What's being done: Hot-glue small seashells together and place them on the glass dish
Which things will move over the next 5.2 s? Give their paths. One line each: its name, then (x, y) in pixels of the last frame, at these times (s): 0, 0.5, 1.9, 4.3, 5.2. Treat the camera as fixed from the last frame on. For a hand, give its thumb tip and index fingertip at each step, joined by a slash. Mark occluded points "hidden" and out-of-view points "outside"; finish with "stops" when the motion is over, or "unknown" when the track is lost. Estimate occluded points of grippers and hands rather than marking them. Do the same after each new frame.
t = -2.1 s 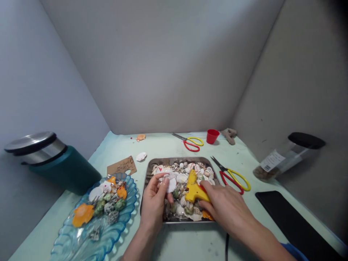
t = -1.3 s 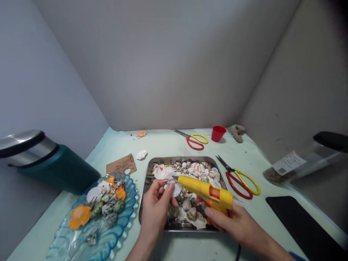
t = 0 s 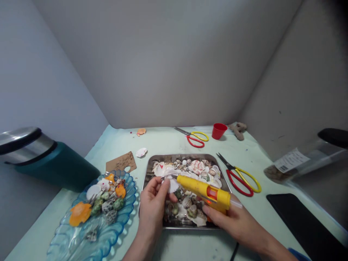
yellow hot glue gun: (207, 192) (205, 191) (199, 191) (215, 176) (210, 192)
left hand: (171, 179)/(169, 184) (172, 180)/(171, 184) (173, 182)/(171, 185) (179, 183)/(173, 184) (176, 180)/(175, 187)
right hand: (203, 205)/(198, 201) (202, 205)/(200, 203) (207, 202)/(207, 190) (211, 195)/(208, 177) (203, 203)/(194, 188)

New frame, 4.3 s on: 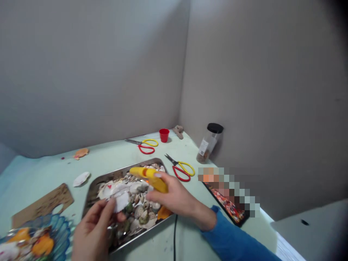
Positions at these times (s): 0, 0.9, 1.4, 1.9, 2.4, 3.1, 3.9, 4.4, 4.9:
yellow hot glue gun: (151, 177) (151, 192) (151, 192) (152, 188) (152, 188) (151, 191) (150, 194) (142, 197) (139, 188)
white scallop shell with metal clip: (121, 200) (122, 200) (123, 200) (122, 196) (125, 196) (123, 196) (121, 197) (118, 197) (132, 201)
left hand: (119, 197)/(116, 201) (118, 195)/(119, 203) (119, 195)/(123, 202) (118, 190)/(122, 196) (118, 191)/(118, 195) (117, 191)/(119, 195) (113, 193)/(116, 197) (107, 195)/(110, 199) (125, 195)/(128, 198)
right hand: (146, 195)/(147, 180) (144, 205)/(139, 196) (145, 205)/(140, 198) (147, 202)/(142, 194) (147, 201)/(144, 196) unknown

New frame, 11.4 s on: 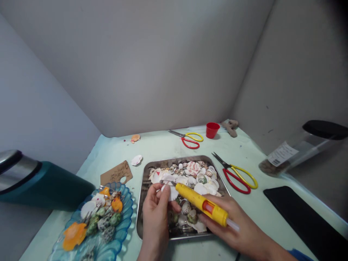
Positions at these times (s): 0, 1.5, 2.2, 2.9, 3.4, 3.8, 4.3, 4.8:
left hand: (170, 184)/(166, 188) (175, 186)/(171, 188) (173, 186)/(170, 186) (170, 186)/(164, 184) (167, 186)/(164, 183) (167, 184)/(164, 179) (174, 186)/(171, 185) (172, 186)/(171, 184)
right hand: (208, 218)/(200, 212) (206, 219)/(199, 212) (206, 218)/(201, 217) (205, 216)/(199, 209) (206, 216)/(200, 204) (206, 215)/(200, 203) (204, 213)/(199, 205) (206, 216)/(198, 201)

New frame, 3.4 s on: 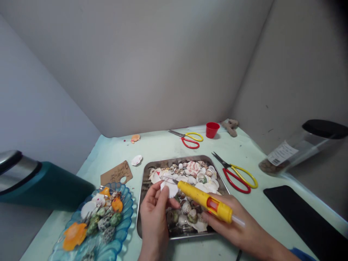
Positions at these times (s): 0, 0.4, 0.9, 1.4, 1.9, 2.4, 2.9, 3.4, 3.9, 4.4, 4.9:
white scallop shell with metal clip: (170, 188) (170, 189) (176, 192) (174, 191) (172, 189) (173, 189) (172, 189) (169, 188) (172, 189) stops
left hand: (167, 185)/(164, 183) (167, 184)/(164, 179) (174, 186)/(171, 185) (172, 186)/(171, 184) (171, 186)/(166, 186) (172, 187)/(166, 186) (170, 185)/(166, 185) (166, 184)/(161, 183) (170, 185)/(167, 183) stops

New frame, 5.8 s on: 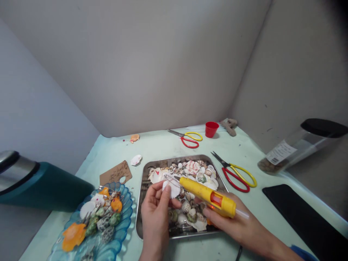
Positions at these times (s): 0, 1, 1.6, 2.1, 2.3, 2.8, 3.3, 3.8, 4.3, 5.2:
yellow hot glue gun: (209, 196) (206, 199) (207, 198) (206, 199) (206, 199) (207, 198) (207, 198) (207, 198) (206, 199) (194, 203)
white scallop shell with metal clip: (172, 188) (169, 188) (173, 190) (173, 190) (171, 189) (169, 187) (168, 188) (172, 190) (172, 190) (164, 188)
left hand: (171, 185)/(166, 185) (167, 184)/(162, 183) (170, 185)/(168, 185) (172, 186)/(169, 184) (169, 185)/(165, 183) (167, 185)/(161, 183) (166, 184)/(161, 183) (172, 186)/(168, 184) (171, 185)/(167, 184) (162, 185)/(158, 183)

